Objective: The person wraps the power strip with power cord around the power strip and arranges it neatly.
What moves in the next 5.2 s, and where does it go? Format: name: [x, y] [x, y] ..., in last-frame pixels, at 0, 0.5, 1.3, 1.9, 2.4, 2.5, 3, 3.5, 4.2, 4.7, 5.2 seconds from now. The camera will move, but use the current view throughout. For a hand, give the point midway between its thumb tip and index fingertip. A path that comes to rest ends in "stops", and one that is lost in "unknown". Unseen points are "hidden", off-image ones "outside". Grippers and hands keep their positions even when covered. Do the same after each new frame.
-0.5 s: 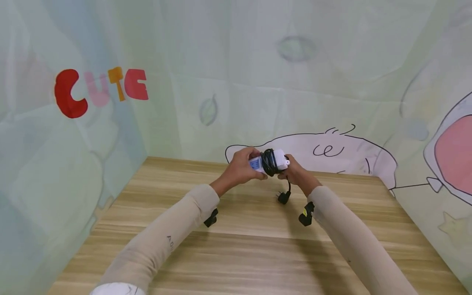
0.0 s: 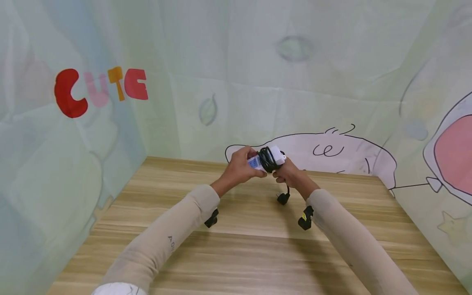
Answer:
white power strip with black cord: [268, 160] [265, 156] [258, 154] [256, 158] [258, 161] [258, 162] [259, 173] [264, 179] [265, 179] [266, 180] [261, 180]
left hand: [253, 165] [249, 163] [242, 160] [240, 164] [241, 166] [241, 167] [242, 176] [248, 181] [249, 180] stops
right hand: [261, 169] [256, 172] [252, 181] [258, 187] [259, 188] [259, 188] [270, 183] [266, 169] [258, 169] stops

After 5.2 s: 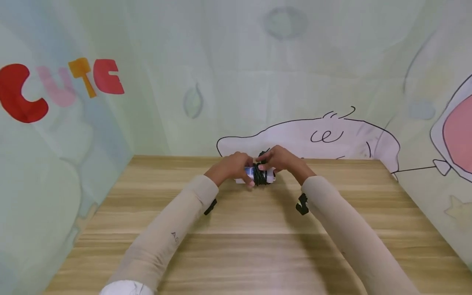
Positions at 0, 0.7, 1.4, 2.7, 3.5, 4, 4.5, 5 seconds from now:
left hand: [246, 175] [246, 166] [248, 166] [248, 169] [245, 171] stops

